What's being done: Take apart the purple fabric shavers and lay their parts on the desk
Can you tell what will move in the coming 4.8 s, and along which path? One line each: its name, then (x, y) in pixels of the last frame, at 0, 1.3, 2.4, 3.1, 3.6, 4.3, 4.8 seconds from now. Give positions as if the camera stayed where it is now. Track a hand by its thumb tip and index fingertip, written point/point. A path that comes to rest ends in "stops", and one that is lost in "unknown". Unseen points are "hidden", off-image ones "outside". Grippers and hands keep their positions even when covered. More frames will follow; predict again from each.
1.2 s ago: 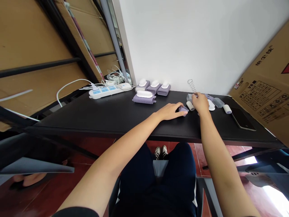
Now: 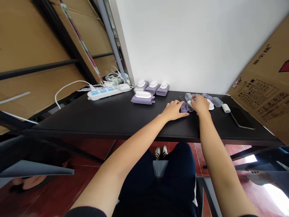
purple fabric shaver housing: (143, 100) (156, 103) (165, 102) stops
white oval brush: (143, 94) (158, 98) (169, 101) (167, 101) (169, 103) (170, 107) (168, 102)
left hand: (188, 114)/(184, 102) (152, 92)/(154, 94) (167, 87)/(168, 88) (164, 86)/(166, 92) (167, 88)/(169, 92) (166, 90)/(169, 97) (165, 88)/(167, 94)
right hand: (193, 101)/(192, 98) (162, 101)/(162, 94) (171, 92)/(169, 95) (167, 92)/(168, 98) (170, 92)/(169, 98) (171, 94)/(169, 101) (167, 94)/(166, 98)

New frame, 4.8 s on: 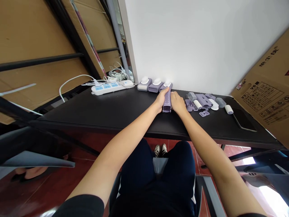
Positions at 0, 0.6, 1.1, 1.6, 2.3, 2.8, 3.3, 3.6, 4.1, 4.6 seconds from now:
purple fabric shaver housing: (167, 101) (163, 98) (166, 101) (165, 103) (179, 96) (169, 100) (167, 100) (167, 100) (166, 100) (167, 95)
white oval brush: (172, 101) (170, 94) (171, 98) (170, 98) (172, 96) (174, 94) (172, 99) (172, 99) (171, 99) (172, 95)
left hand: (169, 86)/(171, 92) (164, 83)/(170, 88) (170, 85)/(175, 93) (170, 89)/(174, 95) (174, 88)/(177, 96) (169, 87)/(173, 93) (169, 87)/(169, 90) (171, 88)/(171, 89) (171, 88)/(169, 91) (169, 86)/(167, 84)
right hand: (171, 92)/(169, 96) (164, 99)/(167, 86) (162, 100)/(167, 85) (165, 100)/(167, 90) (185, 86)/(179, 86) (174, 94)/(170, 91) (165, 105)/(165, 97) (165, 106)/(167, 95) (164, 107)/(166, 97) (170, 91)/(167, 87)

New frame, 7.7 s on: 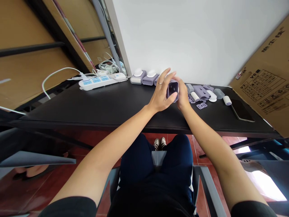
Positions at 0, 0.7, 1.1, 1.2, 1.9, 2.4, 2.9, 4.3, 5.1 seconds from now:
purple fabric shaver housing: (173, 90) (167, 87) (164, 83) (163, 82) (170, 84) (170, 84) (169, 81) (162, 85) (162, 86)
white oval brush: hidden (174, 87) (171, 81) (171, 80) (180, 82) (180, 84) (179, 79) (169, 85) (169, 83)
left hand: (177, 96)/(175, 73) (168, 86)/(169, 77) (164, 80)/(166, 73) (163, 80)/(164, 73) (167, 89)/(170, 76) (168, 89)/(170, 78) (167, 87)/(170, 78) (167, 91)/(165, 93) (166, 90)/(164, 93)
right hand: (177, 77)/(170, 79) (171, 81)/(173, 74) (164, 85)/(178, 68) (163, 83)/(177, 69) (174, 76)/(177, 76) (176, 76)/(177, 79) (174, 75)/(180, 71) (161, 86)/(175, 73) (163, 86)/(170, 78)

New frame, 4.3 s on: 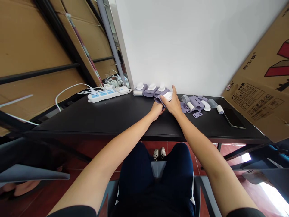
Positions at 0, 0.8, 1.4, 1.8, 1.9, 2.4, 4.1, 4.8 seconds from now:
purple fabric shaver housing: (162, 97) (161, 98) (162, 97) (161, 96) (161, 96) (161, 96) (164, 100) (182, 102)
white oval brush: (168, 96) (167, 96) (169, 95) (169, 95) (169, 95) (168, 95) hidden (193, 101)
left hand: (165, 102)/(164, 104) (165, 102)/(163, 104) (165, 100)/(163, 103) (164, 100)/(163, 104) (164, 100)/(163, 104) (163, 100)/(162, 103) (160, 98)/(162, 102) (183, 109)/(176, 98)
right hand: (160, 98)/(172, 87) (163, 98)/(168, 91) stops

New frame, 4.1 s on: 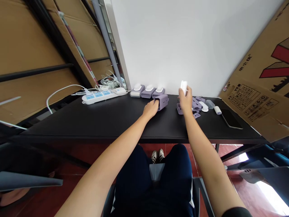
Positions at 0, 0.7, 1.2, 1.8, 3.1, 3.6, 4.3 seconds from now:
purple fabric shaver housing: (162, 101) (180, 103) (177, 105) (171, 107) (176, 96) stops
purple fabric shaver with white brush: (158, 92) (158, 92) (161, 90) (161, 98) (166, 114) (161, 107) (161, 107)
left hand: (158, 99)/(160, 103) (181, 110)/(175, 99) (163, 100)/(163, 95) (164, 106)/(163, 103) (165, 120)/(166, 106) (162, 115)/(159, 101) (161, 114)/(160, 101)

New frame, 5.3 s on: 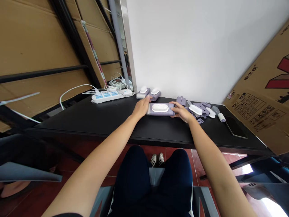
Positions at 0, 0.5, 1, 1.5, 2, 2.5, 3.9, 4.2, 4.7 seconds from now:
purple fabric shaver with white brush: (161, 109) (166, 106) (181, 99) (183, 95) (176, 96) (155, 97) (159, 108) (159, 107) (160, 106)
translucent gray cap: (149, 109) (153, 105) (141, 100) (179, 109) (179, 113) stops
small white lint roller: hidden hidden (172, 92) (174, 87) (167, 87) (161, 100) (166, 107) (166, 107) (173, 101)
left hand: (151, 98)/(153, 100) (156, 98)/(157, 101) (145, 93)/(146, 96) (182, 107)/(176, 105) (173, 96)/(173, 95) (160, 102)/(158, 91) (161, 112)/(168, 102) (161, 112)/(168, 101) (161, 111)/(165, 99)
right hand: (171, 109)/(169, 103) (173, 100)/(173, 100) (188, 98)/(188, 98) (193, 96)/(192, 97) (186, 96)/(186, 98) (173, 102)/(172, 101) (165, 111)/(163, 102) (165, 111)/(164, 105) (174, 100)/(173, 99)

